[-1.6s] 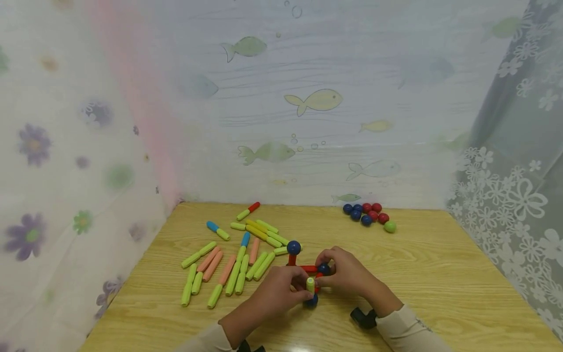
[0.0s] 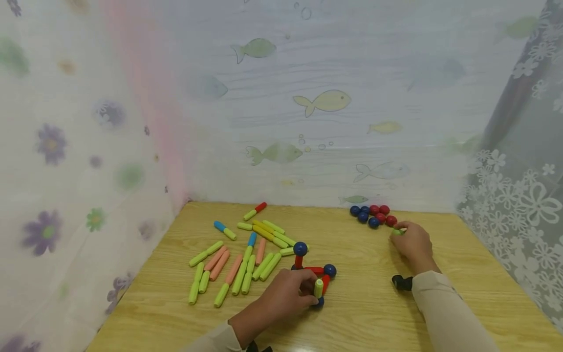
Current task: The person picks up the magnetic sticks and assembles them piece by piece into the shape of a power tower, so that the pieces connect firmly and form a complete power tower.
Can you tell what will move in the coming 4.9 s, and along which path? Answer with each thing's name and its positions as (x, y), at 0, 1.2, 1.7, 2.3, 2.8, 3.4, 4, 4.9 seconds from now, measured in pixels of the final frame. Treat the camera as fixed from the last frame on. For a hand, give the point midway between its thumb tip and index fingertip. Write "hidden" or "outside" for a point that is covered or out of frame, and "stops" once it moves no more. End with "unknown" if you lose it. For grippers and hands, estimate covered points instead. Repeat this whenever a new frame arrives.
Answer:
green magnetic ball: (398, 232) (323, 274) (321, 277) (313, 270) (302, 259) (300, 258) stops
short lime green magnetic stick: (230, 234) (230, 234) (230, 234) (230, 234) (232, 232) (234, 231) (237, 221) (306, 279)
left hand: (317, 296) (317, 295) (317, 293) (307, 287) (251, 237) (227, 230) (232, 224) (305, 283)
right hand: (390, 232) (320, 274) (329, 270) (337, 282) (328, 293) (324, 294) (324, 295) (318, 300)

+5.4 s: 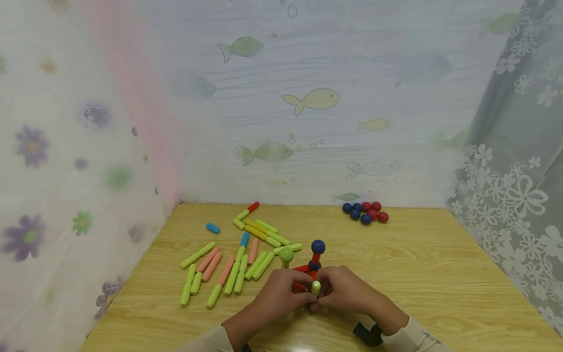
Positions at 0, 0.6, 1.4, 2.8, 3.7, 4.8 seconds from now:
blue magnetic ball: (365, 219) (365, 219) (365, 219) (319, 270) (316, 277) (323, 270)
left hand: (315, 293) (314, 294) (314, 293) (314, 294) (299, 286) (212, 229)
right hand: (310, 299) (332, 268) (360, 221) (317, 269) (309, 291) (310, 290)

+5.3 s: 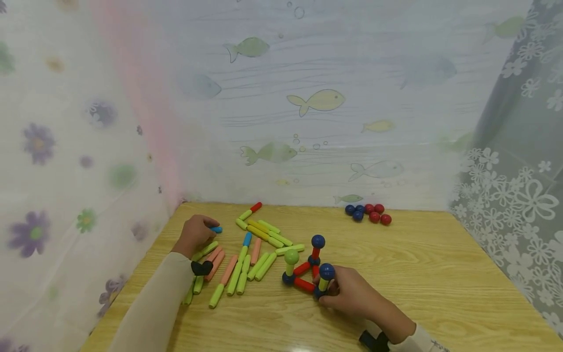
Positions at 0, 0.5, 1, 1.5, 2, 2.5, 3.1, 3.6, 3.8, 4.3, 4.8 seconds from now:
long lime green magnetic stick: (235, 278) (235, 278) (235, 278) (235, 278) (235, 278) (235, 278) (235, 278) (233, 282) (232, 277) (230, 276) (291, 275)
left hand: (214, 230) (216, 231) (199, 245) (188, 273) (204, 264) (227, 272) (221, 272) (235, 274) (235, 268) (236, 259) (290, 278)

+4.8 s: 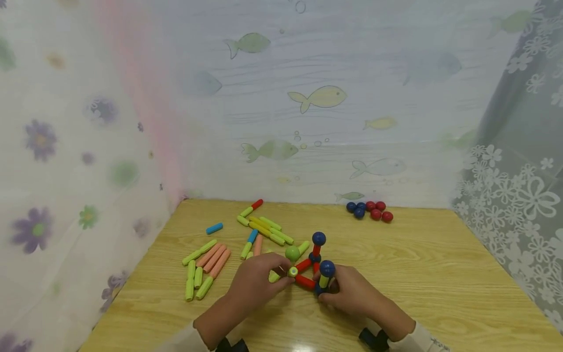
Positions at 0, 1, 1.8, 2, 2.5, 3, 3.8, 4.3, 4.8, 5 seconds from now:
magnetic tower with red triangular base: (309, 271) (312, 269) (313, 268) (318, 267) (319, 267) (323, 263) (319, 259) stops
green magnetic ball: (292, 253) (290, 250) (295, 254) (302, 256) (303, 256) (309, 256) (324, 260) (324, 260) (334, 257) (334, 258)
blue magnetic ball: (327, 268) (325, 268) (333, 262) (339, 257) (340, 255) (343, 247) (336, 234) (335, 234) (325, 229) (325, 229)
short lime green magnetic stick: (324, 281) (323, 279) (331, 276) (336, 269) (337, 268) (340, 260) hidden hidden hidden hidden
long lime green magnetic stick: (292, 272) (309, 270) (312, 270) (319, 267) (320, 267) (325, 263) (332, 248) (331, 248) (327, 244) (327, 244)
long lime green magnetic stick: (274, 276) hidden hidden hidden hidden hidden (301, 297) (292, 255) (302, 255) (306, 260)
left hand: (291, 275) (303, 273) (279, 270) (274, 265) (278, 258) (272, 260) (313, 283) (295, 258) (302, 255) (307, 259)
right hand: (312, 289) (315, 281) (324, 279) (330, 275) (331, 274) (339, 258) (326, 258) (324, 263) (326, 268) (325, 270)

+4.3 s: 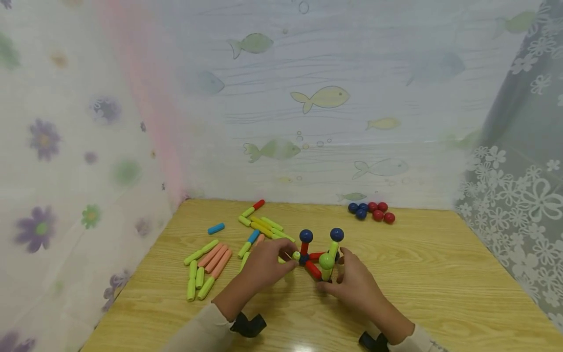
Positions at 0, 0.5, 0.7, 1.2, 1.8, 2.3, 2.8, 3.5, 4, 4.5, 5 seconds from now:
green magnetic ball: (326, 261) (336, 258) (336, 259) (337, 258) (337, 258) (337, 259) (337, 257) (345, 238) (344, 236) (342, 232) (329, 232)
blue magnetic ball: (337, 235) (327, 230) (327, 230) (327, 230) (327, 230) (327, 229) (327, 229) (311, 237) (311, 237) (312, 239) (305, 250)
long lime green magnetic stick: (333, 249) (329, 244) (329, 245) (329, 244) (329, 245) (329, 244) (328, 244) (325, 246) (325, 245) (327, 245) (317, 252)
long lime green magnetic stick: (295, 256) (304, 256) (308, 261) (321, 258) (319, 260) (316, 261) (318, 263) (337, 260) (338, 257) (340, 247) (331, 250)
long lime green magnetic stick: (294, 252) (294, 252) (294, 252) (294, 252) (294, 252) (294, 252) (294, 252) (294, 252) (274, 258) (301, 256) (317, 267)
left hand: (297, 259) (304, 256) (309, 260) (320, 258) (308, 260) (292, 266) (299, 267) (298, 278) (273, 259) (302, 260) (314, 271)

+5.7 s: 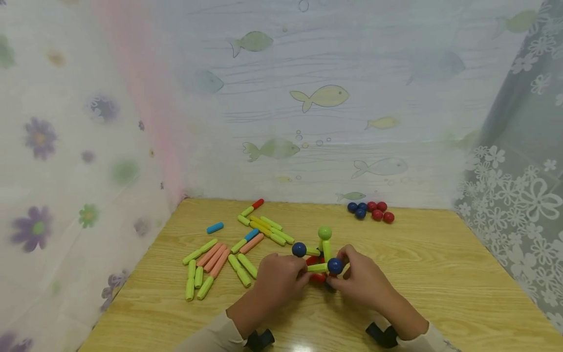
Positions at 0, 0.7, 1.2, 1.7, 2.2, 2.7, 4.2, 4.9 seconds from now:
green magnetic ball: (325, 234) (322, 230) (322, 231) (322, 231) (322, 231) (322, 231) (334, 239) (340, 253)
blue magnetic ball: (299, 249) (300, 250) (301, 251) (301, 251) (301, 251) (299, 248) (302, 241) (316, 230)
long lime green magnetic stick: (312, 251) (312, 250) (312, 251) (312, 251) (312, 251) hidden hidden (323, 246)
long lime green magnetic stick: (327, 250) (326, 249) (326, 249) (325, 249) (325, 249) (327, 250) (329, 255) (321, 265)
short lime green magnetic stick: (234, 262) (236, 264) (237, 265) (240, 266) (246, 251) (321, 247) (312, 256) (310, 244)
left hand: (304, 274) (258, 249) (236, 265) (243, 268) (263, 251) (320, 244) (312, 256) (287, 253)
right hand: (328, 271) (328, 272) (327, 272) (327, 272) (326, 271) (326, 271) (323, 284) (331, 268)

